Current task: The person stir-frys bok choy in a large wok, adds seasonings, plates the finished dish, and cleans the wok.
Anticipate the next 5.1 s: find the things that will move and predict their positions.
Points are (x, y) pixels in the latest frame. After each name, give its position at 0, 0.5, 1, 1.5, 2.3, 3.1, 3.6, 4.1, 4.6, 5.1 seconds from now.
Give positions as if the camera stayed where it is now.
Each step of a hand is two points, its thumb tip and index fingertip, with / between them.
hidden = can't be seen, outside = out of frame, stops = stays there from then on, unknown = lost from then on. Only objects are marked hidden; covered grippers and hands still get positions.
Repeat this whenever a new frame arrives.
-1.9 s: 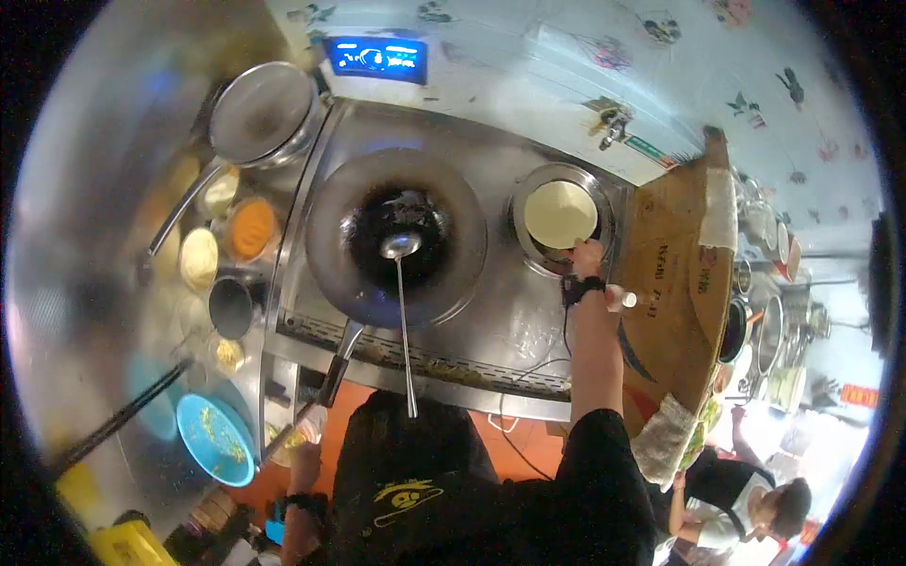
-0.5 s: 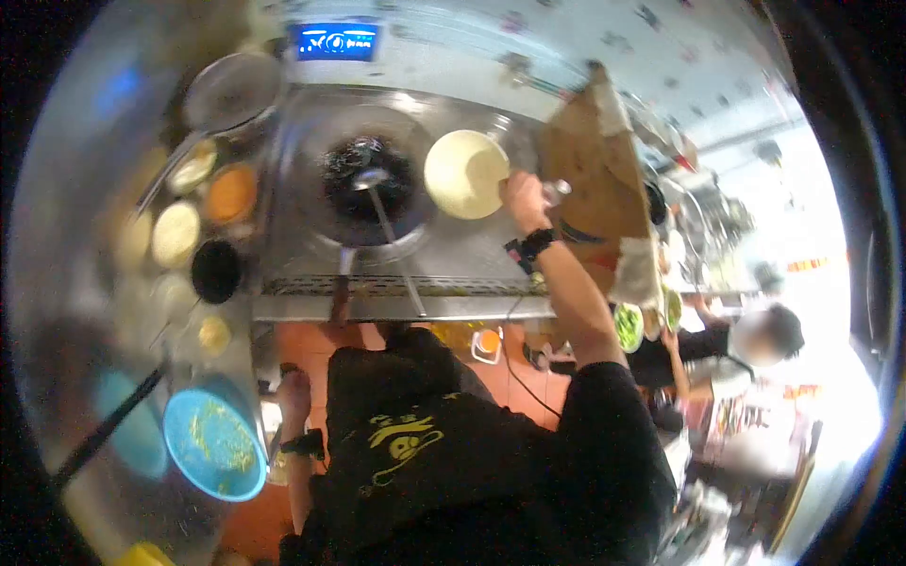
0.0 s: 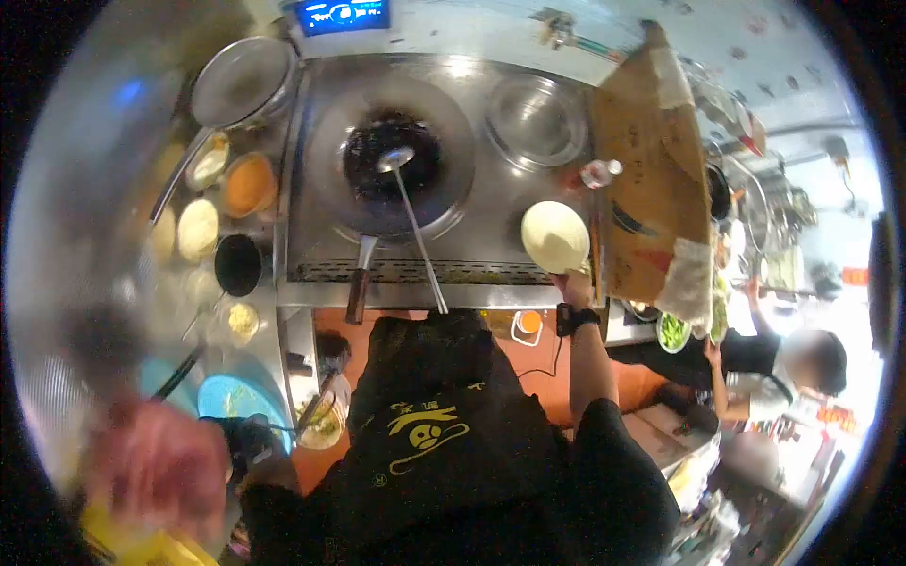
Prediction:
stainless steel basin: (537, 122) (537, 122) (537, 122) (529, 108) (533, 95) (474, 152) (460, 139) (414, 134) (456, 116) (540, 103)
large wok with wooden handle: (389, 156) (389, 156) (389, 156) (389, 156) (389, 156) (373, 170) (369, 170) (370, 171) (375, 169) (381, 169)
right hand: (551, 267)/(553, 268) (573, 253)/(577, 249) unknown

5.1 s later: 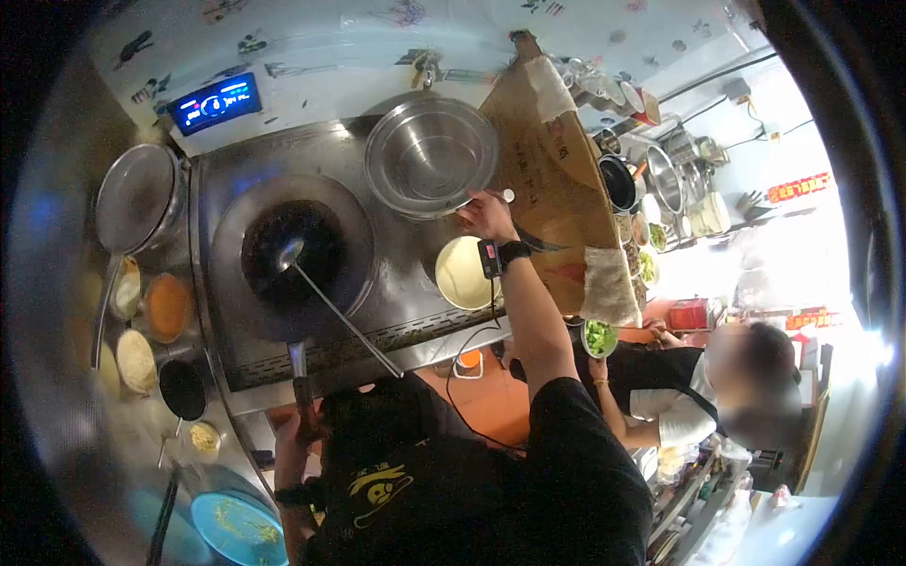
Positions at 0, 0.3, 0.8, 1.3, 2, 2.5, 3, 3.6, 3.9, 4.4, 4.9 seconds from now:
long steel ladle: (331, 306) (331, 306) (331, 306) (331, 306) (331, 306) (331, 306) (331, 306) (331, 306) (331, 306) (331, 306) (263, 317)
bamboo wok brush: hidden hidden hidden hidden hidden hidden hidden (334, 468) (355, 464) (474, 271) (347, 251)
left hand: (294, 414)/(312, 411) (293, 411)/(316, 410) (309, 409)/(321, 409) (293, 412)/(310, 406) (279, 444)/(292, 442) (309, 475)/(307, 473) (279, 455)/(282, 455) (342, 504)/(336, 490) (393, 492)/(383, 473) (368, 344)/(369, 338) (238, 369)/(242, 359)
right hand: (472, 192)/(469, 190) (454, 190)/(450, 190) (442, 203)/(439, 205) (431, 83)/(442, 82) (435, 54)/(452, 44) (462, 415)/(456, 416) (476, 441)/(487, 438) (396, 481)/(398, 468) (419, 500)/(415, 484) (493, 347)/(491, 339) (390, 294)/(383, 273)

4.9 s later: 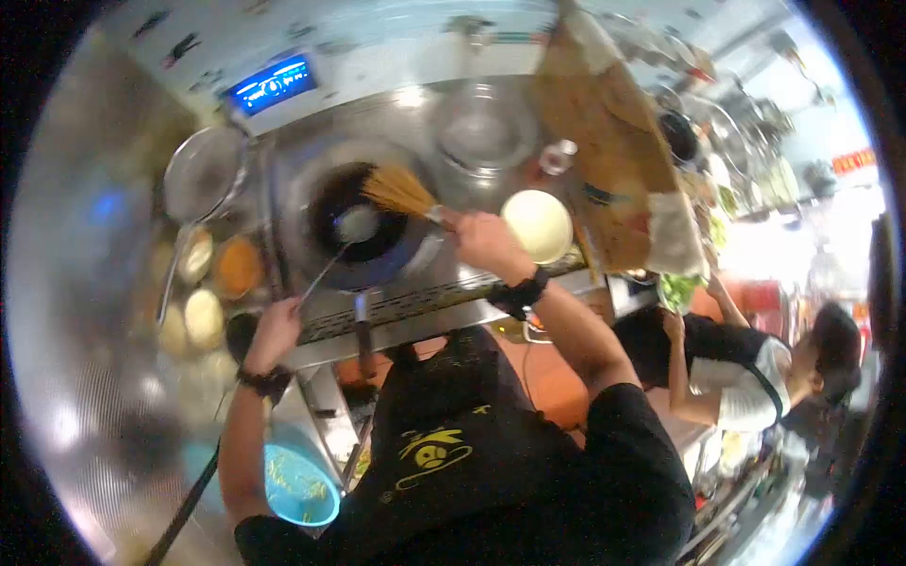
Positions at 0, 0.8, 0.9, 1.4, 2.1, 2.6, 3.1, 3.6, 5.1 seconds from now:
long steel ladle: (327, 269) (318, 254) (311, 257) (325, 246) (317, 261) (319, 250) (316, 274) (308, 274) (328, 272)
bamboo wok brush: (406, 195) (370, 226) (364, 214) (377, 212) (360, 226) (386, 194) (370, 203) (397, 224) (402, 248)
left hand: (297, 314)/(302, 306) (280, 285)/(287, 279) (283, 284)/(291, 276) (285, 281)/(289, 269) (284, 292)/(292, 282) (279, 284)/(278, 285) (284, 316)/(287, 332) (333, 352)/(325, 359) (371, 359)/(352, 361)
right hand: (450, 236)/(443, 216) (391, 249)/(396, 245) (387, 251)/(393, 247) (396, 241)/(398, 238) (387, 257)/(390, 250) (411, 224)/(413, 215) (396, 238)/(394, 227) (428, 244)/(419, 235) (445, 233)/(427, 227)

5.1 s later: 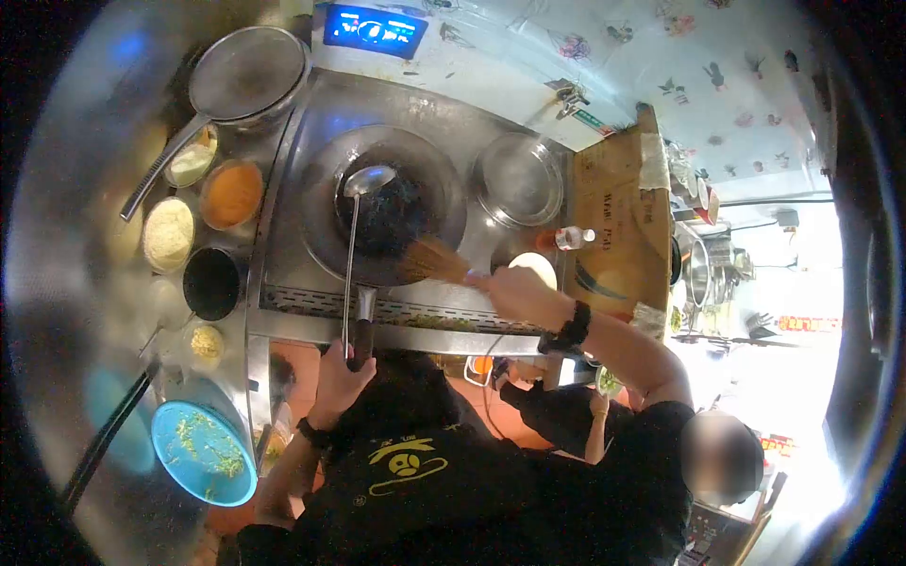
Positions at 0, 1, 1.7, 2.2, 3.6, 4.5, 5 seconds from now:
long steel ladle: (351, 252) (349, 251) (349, 252) (352, 256) (358, 257) (344, 305) (323, 425)
bamboo wok brush: (443, 265) (413, 169) (383, 218) (387, 231) (381, 219) (479, 263) (462, 378)
left hand: (373, 361)/(350, 355) (376, 361)/(350, 357) (377, 363)/(354, 357) (379, 362)/(358, 357) (386, 366)/(369, 357) (380, 372)/(353, 370) (362, 490)/(352, 487)
right hand: (491, 271)/(476, 257) (431, 212)/(443, 215) (419, 261)/(406, 244) (407, 260)/(410, 253) (400, 251)/(405, 253) (501, 323)/(502, 293) (456, 432)/(465, 417)

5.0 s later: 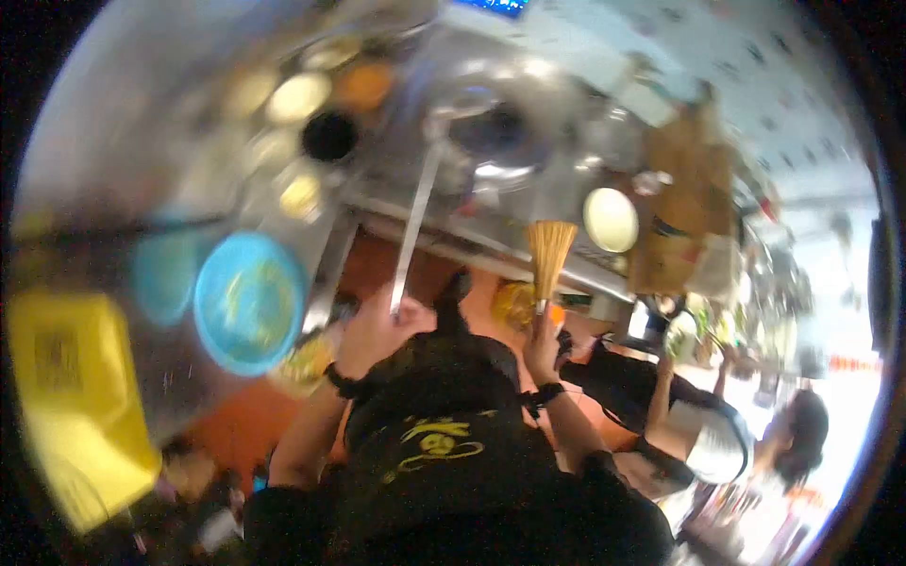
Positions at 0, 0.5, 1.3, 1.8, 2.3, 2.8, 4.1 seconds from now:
large wok with wooden handle: (486, 125) (486, 125) (486, 125) (507, 115) (493, 104) (496, 96) (528, 103)
long steel ladle: (418, 212) (378, 276) (582, 173) (612, 233) (598, 215) (609, 210) (613, 211)
left hand: (426, 312)/(416, 306) (363, 405)/(353, 404) (507, 253)/(499, 241) (472, 189)/(462, 190) (460, 195)/(457, 193) (470, 201)/(464, 197) (473, 198)/(465, 190)
right hand: (530, 323)/(544, 301) (334, 313)/(330, 304) (552, 243)/(541, 233) (601, 279)/(596, 280) (599, 259)/(597, 259) (615, 253)/(610, 254) (614, 257)/(611, 255)

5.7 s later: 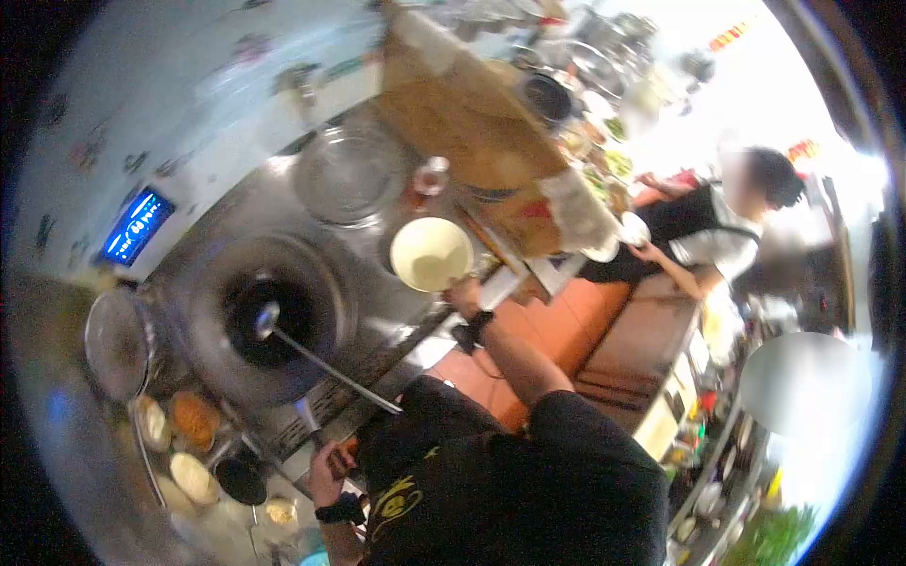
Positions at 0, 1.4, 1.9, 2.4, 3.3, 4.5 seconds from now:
cream plastic water scoop: (432, 255) (339, 131) (360, 176) (331, 142) (350, 182) (378, 211)
right hand: (448, 278)/(445, 284) (351, 116)/(356, 117) (361, 159)/(365, 157) (347, 134)/(353, 132) (365, 167)/(368, 168) (417, 211)/(418, 215)

